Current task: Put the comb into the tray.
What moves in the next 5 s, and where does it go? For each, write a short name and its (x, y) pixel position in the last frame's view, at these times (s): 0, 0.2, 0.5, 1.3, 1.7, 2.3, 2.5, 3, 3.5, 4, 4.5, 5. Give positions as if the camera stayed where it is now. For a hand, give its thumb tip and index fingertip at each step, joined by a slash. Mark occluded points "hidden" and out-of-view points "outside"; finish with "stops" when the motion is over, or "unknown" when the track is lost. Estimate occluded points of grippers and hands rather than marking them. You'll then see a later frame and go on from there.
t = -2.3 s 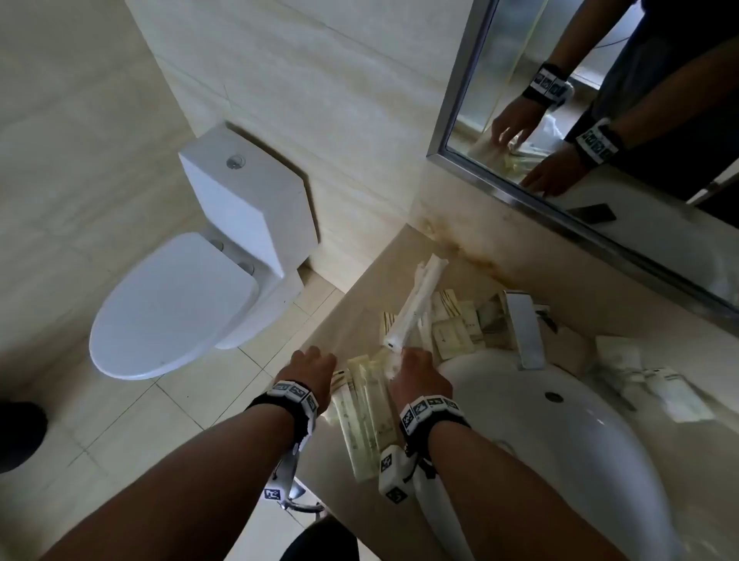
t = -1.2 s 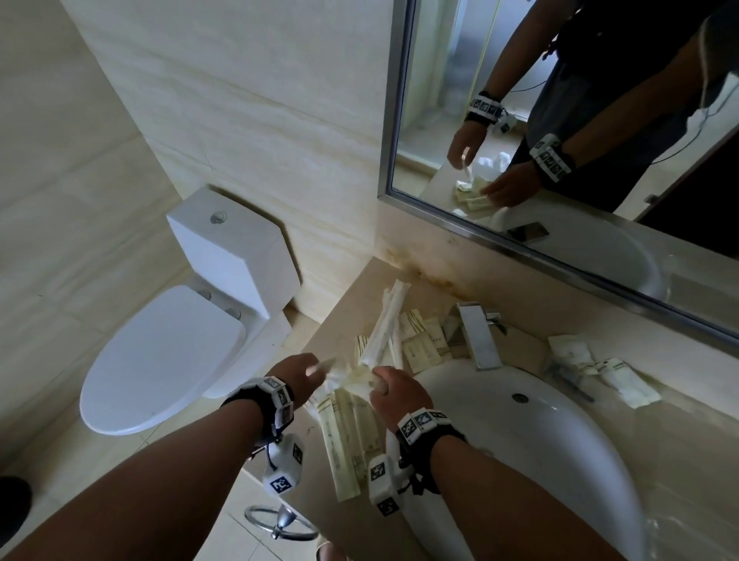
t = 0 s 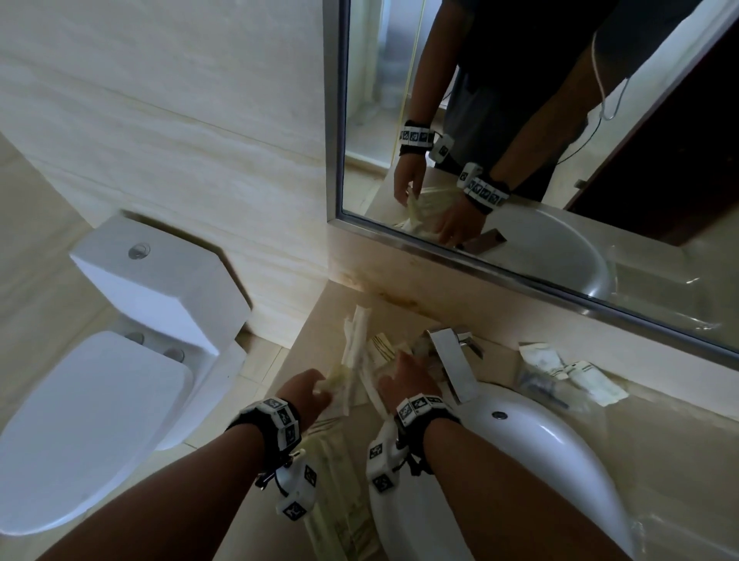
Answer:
small cream sachet: (331, 385) (333, 383) (333, 387) (383, 393) (379, 413) (366, 404) (360, 396) (342, 386) (356, 377) (408, 385) (545, 454) (709, 544)
small cream sachet: (387, 361) (382, 357) (385, 368) (393, 393) (394, 436) hidden hidden hidden hidden hidden hidden hidden
small cream sachet: (397, 363) (397, 363) (397, 363) (397, 363) (397, 363) (397, 363) (397, 363) (379, 345) (397, 351) (438, 388) (592, 472) outside
left hand: (329, 389)/(322, 378) (333, 386)/(324, 375) (335, 391)/(325, 372) (379, 414)/(378, 386) (387, 438)/(381, 397) (360, 388)/(346, 379) (353, 381)/(341, 353) (331, 376)/(328, 360) (343, 373)/(340, 354) (398, 383)/(407, 371) (548, 430)/(547, 448) (701, 539)/(707, 538)
right hand: (380, 376)/(385, 364) (381, 365)/(395, 346) (391, 375)/(401, 360) (392, 395)/(398, 389) (381, 416)/(387, 402) (386, 379)/(378, 390) (379, 368)/(376, 361) (379, 359)/(377, 366) (409, 345)/(406, 345) (426, 389)/(436, 395) (560, 479)/(591, 415) outside/(714, 542)

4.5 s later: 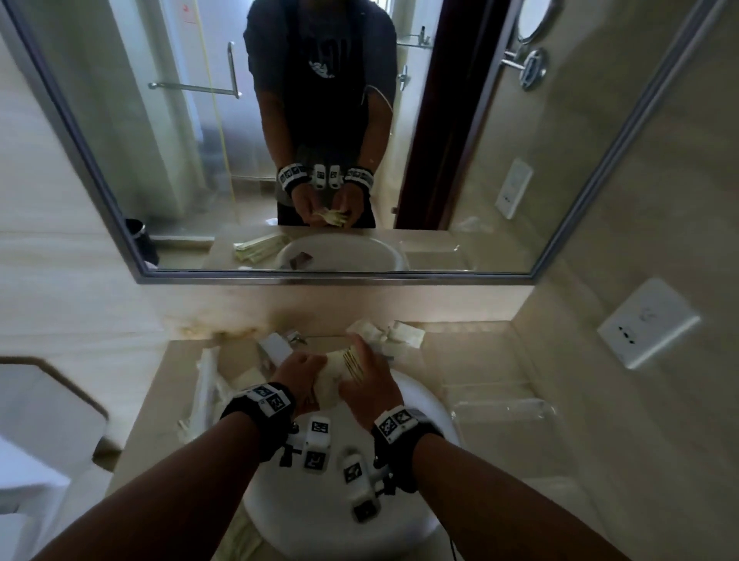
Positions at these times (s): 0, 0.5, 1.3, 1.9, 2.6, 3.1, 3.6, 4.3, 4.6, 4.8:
small cream sachet: (330, 374) (440, 382) (490, 409) (493, 418) (485, 435) (482, 431) (492, 430) (491, 426) (495, 424) (482, 423)
small cream sachet: (349, 365) (449, 384) (509, 412) (517, 420) (511, 443) (506, 437) (512, 434) (513, 427) stops
left hand: (326, 356)/(330, 369) (437, 381)/(439, 379) (500, 424)/(489, 391) (505, 413)/(471, 398) (467, 416)/(467, 411) (466, 410)/(462, 401) (479, 421)/(483, 409) (499, 445)/(495, 434) (507, 445)/(501, 434) (506, 449)/(491, 423)
right hand: (341, 384)/(351, 335) (449, 395)/(451, 382) (516, 418)/(513, 405) (529, 417)/(523, 412) (524, 427)/(519, 421) (512, 419)/(517, 418) (521, 429)/(525, 405) (525, 458)/(513, 430) stops

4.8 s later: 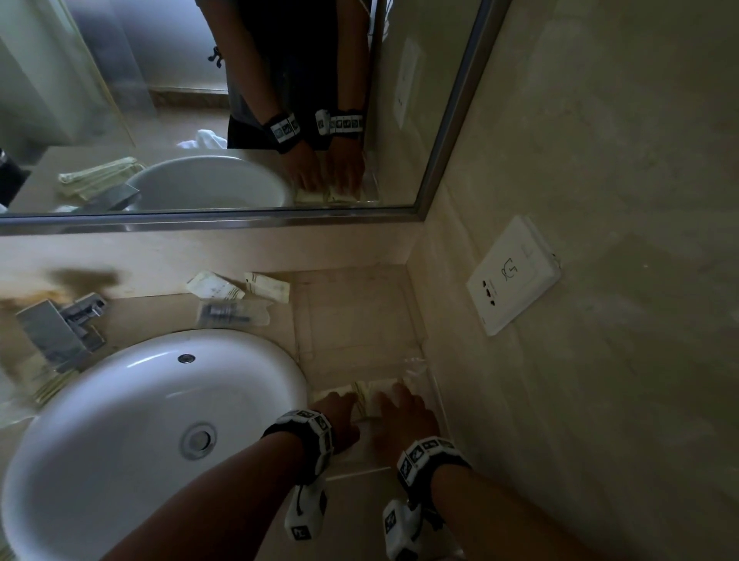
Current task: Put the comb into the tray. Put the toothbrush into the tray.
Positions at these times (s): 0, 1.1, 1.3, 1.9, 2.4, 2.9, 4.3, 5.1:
small cream sachet: (341, 394) (328, 407) (328, 407) (328, 407) (328, 407) (328, 407) (328, 407) hidden
small pale sachet: (215, 287) (215, 287) (215, 287) (215, 287) (215, 287) (226, 292) (304, 368) (342, 403)
small pale sachet: (267, 288) (267, 288) (267, 288) (267, 288) (267, 288) (250, 293) (368, 366) (378, 396)
left hand: (359, 426)/(355, 393) (317, 398)/(311, 378) (265, 384)/(261, 371) (187, 347)/(188, 335) (189, 304)/(197, 298) (219, 307)/(222, 296) (284, 369)/(286, 374) (329, 397)/(314, 405)
right hand: (377, 438)/(379, 393) (357, 422)/(367, 384) (321, 400)/(328, 367) (248, 354)/(255, 332) (247, 299)/(252, 285) (238, 293)/(245, 280) (383, 355)/(378, 349) (395, 380)/(397, 383)

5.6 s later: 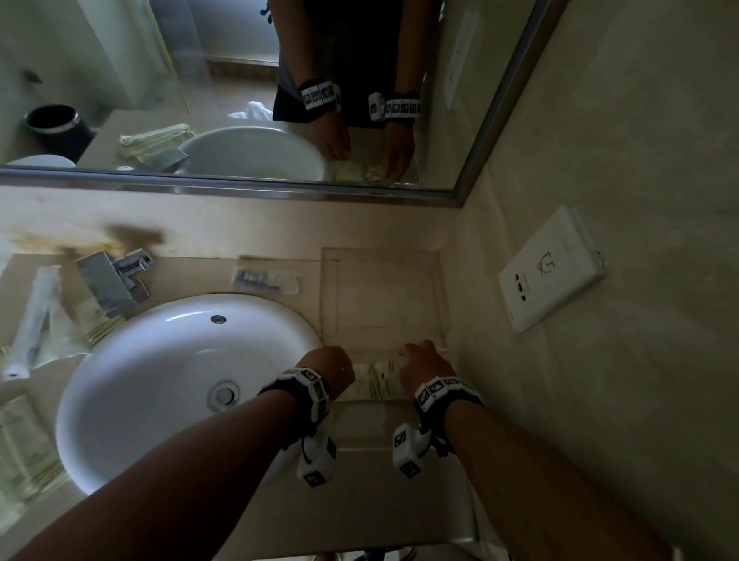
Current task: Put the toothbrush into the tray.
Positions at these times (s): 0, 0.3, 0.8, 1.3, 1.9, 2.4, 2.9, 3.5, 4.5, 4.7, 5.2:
cream sachet with gold stripes: (20, 356) (20, 356) (20, 356) (20, 356) (20, 356) (20, 356) (20, 356) (20, 356) outside outside (0, 366)
cream sachet with gold stripes: (96, 322) (96, 322) (96, 322) (96, 322) (96, 322) (96, 322) (96, 322) (96, 322) (51, 309) (35, 319) (37, 361)
left hand: (349, 369)/(343, 371) (372, 392)/(369, 382) (374, 396)/(361, 374) (346, 373)/(340, 356) (154, 383)/(159, 390) outside outside outside/(4, 336) outside outside (3, 341)/(13, 342)
right hand: (406, 366)/(401, 354) (403, 379)/(398, 370) (393, 404)/(393, 378) (390, 388)/(391, 370) (256, 371)/(256, 348) (107, 372)/(118, 355) (50, 356)/(74, 338) (81, 328)/(90, 318) (50, 329)/(60, 339) (34, 332)/(44, 341) (62, 368)/(51, 378)

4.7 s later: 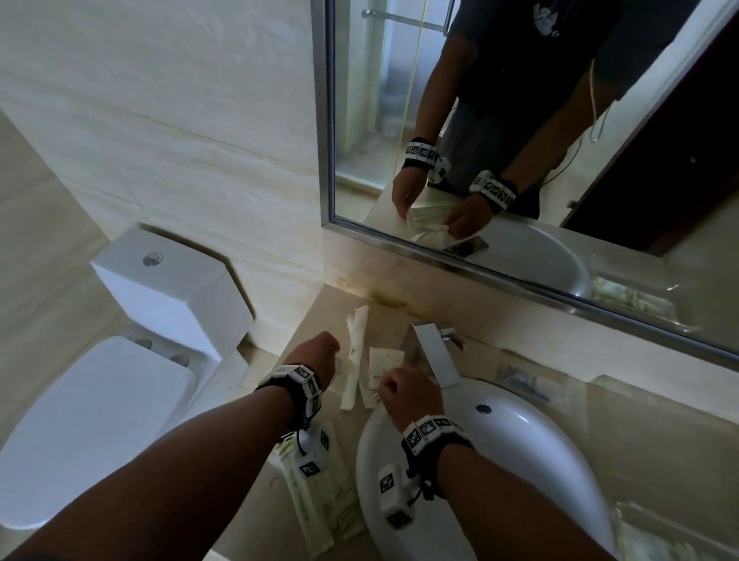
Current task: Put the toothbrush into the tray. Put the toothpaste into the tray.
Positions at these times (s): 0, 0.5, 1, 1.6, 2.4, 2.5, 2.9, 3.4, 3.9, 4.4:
cream sachet with gold stripes: (342, 372) (392, 418) (578, 510) outside outside outside outside (663, 554) (660, 551) outside
cream sachet with gold stripes: (385, 369) (421, 431) (623, 552) outside outside outside outside outside outside outside
left hand: (329, 349)/(336, 348) (395, 396)/(406, 402) (620, 491)/(585, 468) outside/(649, 539) (656, 541)/(643, 519) (664, 552)/(654, 533) outside/(653, 538) outside/(640, 521) outside/(637, 537) (629, 507)/(600, 459)
right hand: (385, 382)/(385, 390) (433, 440)/(422, 445) (614, 523)/(602, 528) outside outside outside (705, 558)/(692, 543) outside/(667, 547) outside/(663, 540) (675, 531)/(670, 499)

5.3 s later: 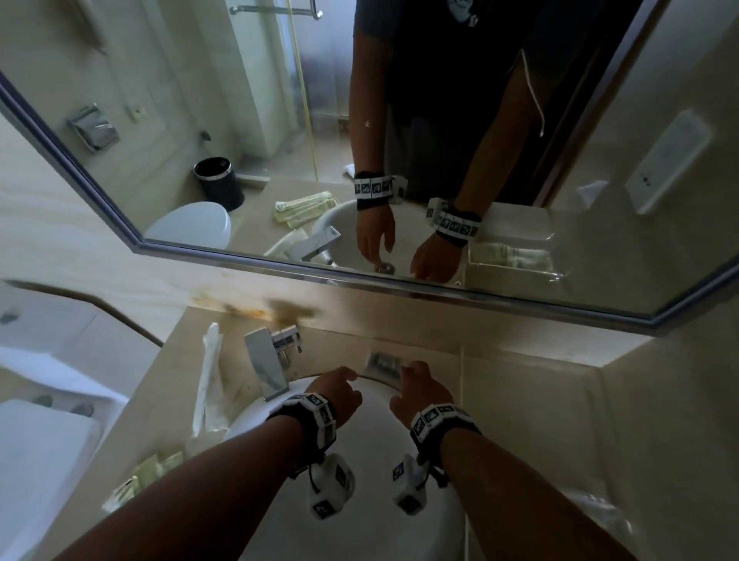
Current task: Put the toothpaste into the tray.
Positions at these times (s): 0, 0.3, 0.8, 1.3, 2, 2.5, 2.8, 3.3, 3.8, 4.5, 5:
small item in clear wrapper: (387, 368) (383, 364) (385, 374) (396, 406) (462, 447) (539, 547) (605, 557) outside (611, 535) (608, 532) (616, 541)
left hand: (359, 391)/(354, 374) (354, 389)/(352, 377) (365, 388)/(355, 367) (381, 399)/(379, 417) (472, 473)/(457, 452) (535, 529)/(524, 536) outside/(536, 523) outside/(531, 543) outside/(529, 548) outside/(528, 542) outside/(512, 534)
right hand: (394, 397)/(402, 372) (396, 381)/(400, 353) (403, 382)/(407, 377) (412, 397)/(414, 384) (462, 484)/(468, 475) (559, 556)/outside outside/(636, 553) outside outside/(596, 532) outside/(583, 517) outside/(549, 526)

